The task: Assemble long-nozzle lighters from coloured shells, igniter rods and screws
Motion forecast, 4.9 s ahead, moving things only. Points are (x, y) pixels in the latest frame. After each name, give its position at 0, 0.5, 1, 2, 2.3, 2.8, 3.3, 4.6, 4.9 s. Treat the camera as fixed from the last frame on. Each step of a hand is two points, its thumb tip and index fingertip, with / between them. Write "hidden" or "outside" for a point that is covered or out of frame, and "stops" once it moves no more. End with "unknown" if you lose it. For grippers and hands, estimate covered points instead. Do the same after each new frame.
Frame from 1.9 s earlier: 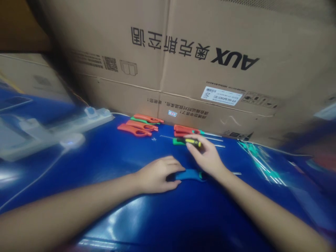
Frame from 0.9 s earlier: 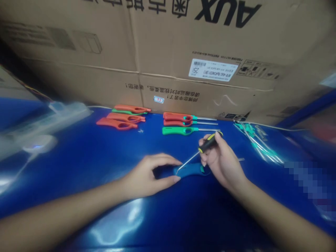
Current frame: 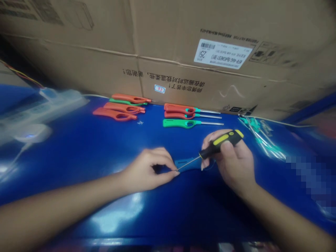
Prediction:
black and yellow screwdriver: (211, 150) (219, 155) (212, 155) (210, 160) (209, 159) (206, 158) (204, 157) (206, 157) (206, 161)
left hand: (178, 174)/(179, 176) (180, 180)/(187, 165) (179, 176)/(188, 161) (180, 177)/(188, 162) (180, 177)/(188, 164) (180, 178)/(186, 167) (181, 178)/(186, 168) stops
right hand: (222, 141)/(213, 140) (204, 162)/(235, 132) (199, 161)/(223, 133) (197, 166)/(221, 143) (199, 166)/(211, 142) (201, 168)/(217, 136) (200, 164)/(208, 133) (210, 161)/(205, 135) (206, 167)/(201, 145)

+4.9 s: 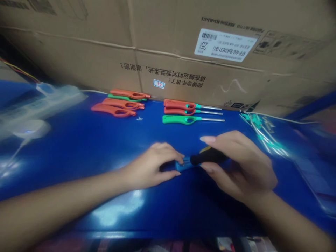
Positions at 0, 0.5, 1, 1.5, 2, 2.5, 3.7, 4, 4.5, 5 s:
black and yellow screwdriver: (205, 157) (203, 156) (203, 155) (204, 156) (205, 159) (203, 157) (201, 149) (203, 159) (201, 152) (201, 161)
right hand: (205, 163)/(199, 140) (203, 163)/(199, 137) (212, 168)/(205, 137) (205, 163)/(202, 142) (207, 164)/(201, 140) (205, 166)/(206, 135) (213, 157)/(205, 127) (206, 162)/(198, 142) (212, 161)/(201, 133) (207, 170)/(195, 150)

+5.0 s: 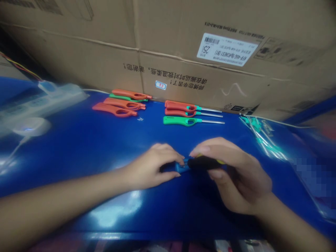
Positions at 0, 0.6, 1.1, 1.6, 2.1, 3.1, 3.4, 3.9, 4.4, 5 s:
black and yellow screwdriver: (203, 162) (206, 164) (203, 160) (206, 158) (205, 161) (203, 168) (206, 163) (224, 156) (252, 120) (236, 129)
blue long-nozzle lighter: (184, 166) (186, 166) (185, 165) (185, 165) (185, 165) (184, 165) (185, 165) (191, 163) (199, 160) (197, 158)
left hand: (180, 175)/(185, 167) (180, 176)/(184, 167) (180, 176)/(184, 167) (180, 176)/(184, 167) (180, 175)/(184, 166) (180, 175)/(183, 167) (179, 175)/(184, 167) (177, 173)/(184, 167) (173, 167)/(180, 162) (172, 163)/(181, 155)
right hand: (209, 171)/(198, 151) (210, 168)/(200, 151) (214, 171)/(198, 149) (204, 168)/(197, 141) (206, 169)/(197, 145) (197, 178)/(192, 161) (199, 168)/(198, 151) (221, 161)/(223, 139) (246, 116)/(247, 110) (238, 140)/(233, 130)

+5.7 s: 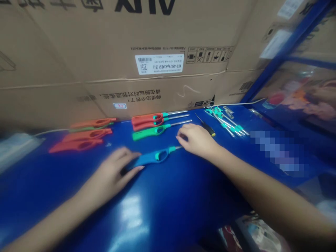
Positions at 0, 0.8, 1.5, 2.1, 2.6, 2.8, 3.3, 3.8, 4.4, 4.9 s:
blue long-nozzle lighter: (155, 157) (153, 122) stops
red lighter shell half: (93, 123) (93, 123) (93, 123) (93, 123) (93, 123) (93, 123) (95, 123) (97, 122) (152, 150) (157, 153)
red lighter shell half: (93, 125) (93, 125) (93, 125) (93, 125) (93, 125) (93, 125) (95, 124) (97, 124) (152, 153) (158, 156)
left hand: (141, 168)/(143, 157) (144, 126)/(142, 121) (144, 126)/(143, 120) (143, 125)/(141, 123) (142, 126)/(139, 122) (142, 125)/(139, 122) (118, 117)/(115, 119) (104, 124)/(99, 127) (154, 156)/(150, 157) (157, 162)/(159, 147)
right hand: (177, 137)/(178, 139) (165, 152)/(165, 154) (166, 152)/(164, 155) (166, 153)/(164, 156) (166, 153)/(164, 156) (166, 153)/(164, 156) (166, 153)/(164, 157) (166, 154)/(165, 157) (164, 154)/(158, 148) (171, 157)/(171, 157)

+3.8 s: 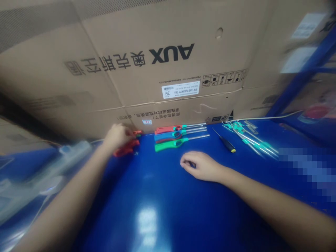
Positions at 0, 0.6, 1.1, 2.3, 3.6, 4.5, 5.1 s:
red lighter shell half: (130, 134) (172, 160) (176, 163) (177, 162) (181, 179) (178, 173) (180, 170)
red lighter shell half: (130, 135) (172, 162) (177, 166) (174, 164) (171, 162) (170, 157) (169, 155)
left hand: (135, 136)/(131, 138) (174, 165)/(170, 166) (176, 172)/(177, 158) (170, 171)/(170, 160) (169, 168)/(170, 161) (166, 174)/(174, 169) (166, 171)/(174, 164)
right hand: (184, 165)/(184, 168) (182, 165)/(177, 159) (189, 169)/(189, 168) (186, 171)/(188, 160) (188, 172)/(192, 170) (187, 160)/(185, 157) (232, 134)/(237, 130)

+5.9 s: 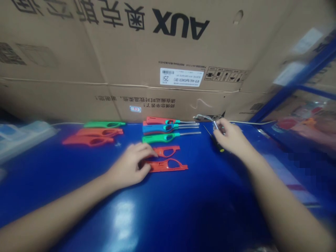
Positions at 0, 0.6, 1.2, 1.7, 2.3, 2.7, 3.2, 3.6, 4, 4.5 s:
metal igniter rod with wires: (214, 122) (183, 149) (177, 157) (177, 154) (177, 161) (179, 162) (181, 165) stops
left hand: (146, 163)/(156, 159) (159, 168)/(161, 157) (158, 171)/(162, 158) (154, 163)/(161, 154) (154, 163)/(159, 159) (156, 166)/(162, 161) (155, 163)/(165, 158) (157, 164)/(164, 160) stops
right hand: (215, 131)/(216, 131) (184, 152)/(185, 153) (179, 159)/(174, 159) (180, 157)/(173, 154) (180, 165)/(179, 165) (183, 163)/(180, 165) (184, 167)/(180, 168) (184, 167)/(182, 169) (182, 168)/(185, 171) (184, 167)/(186, 173)

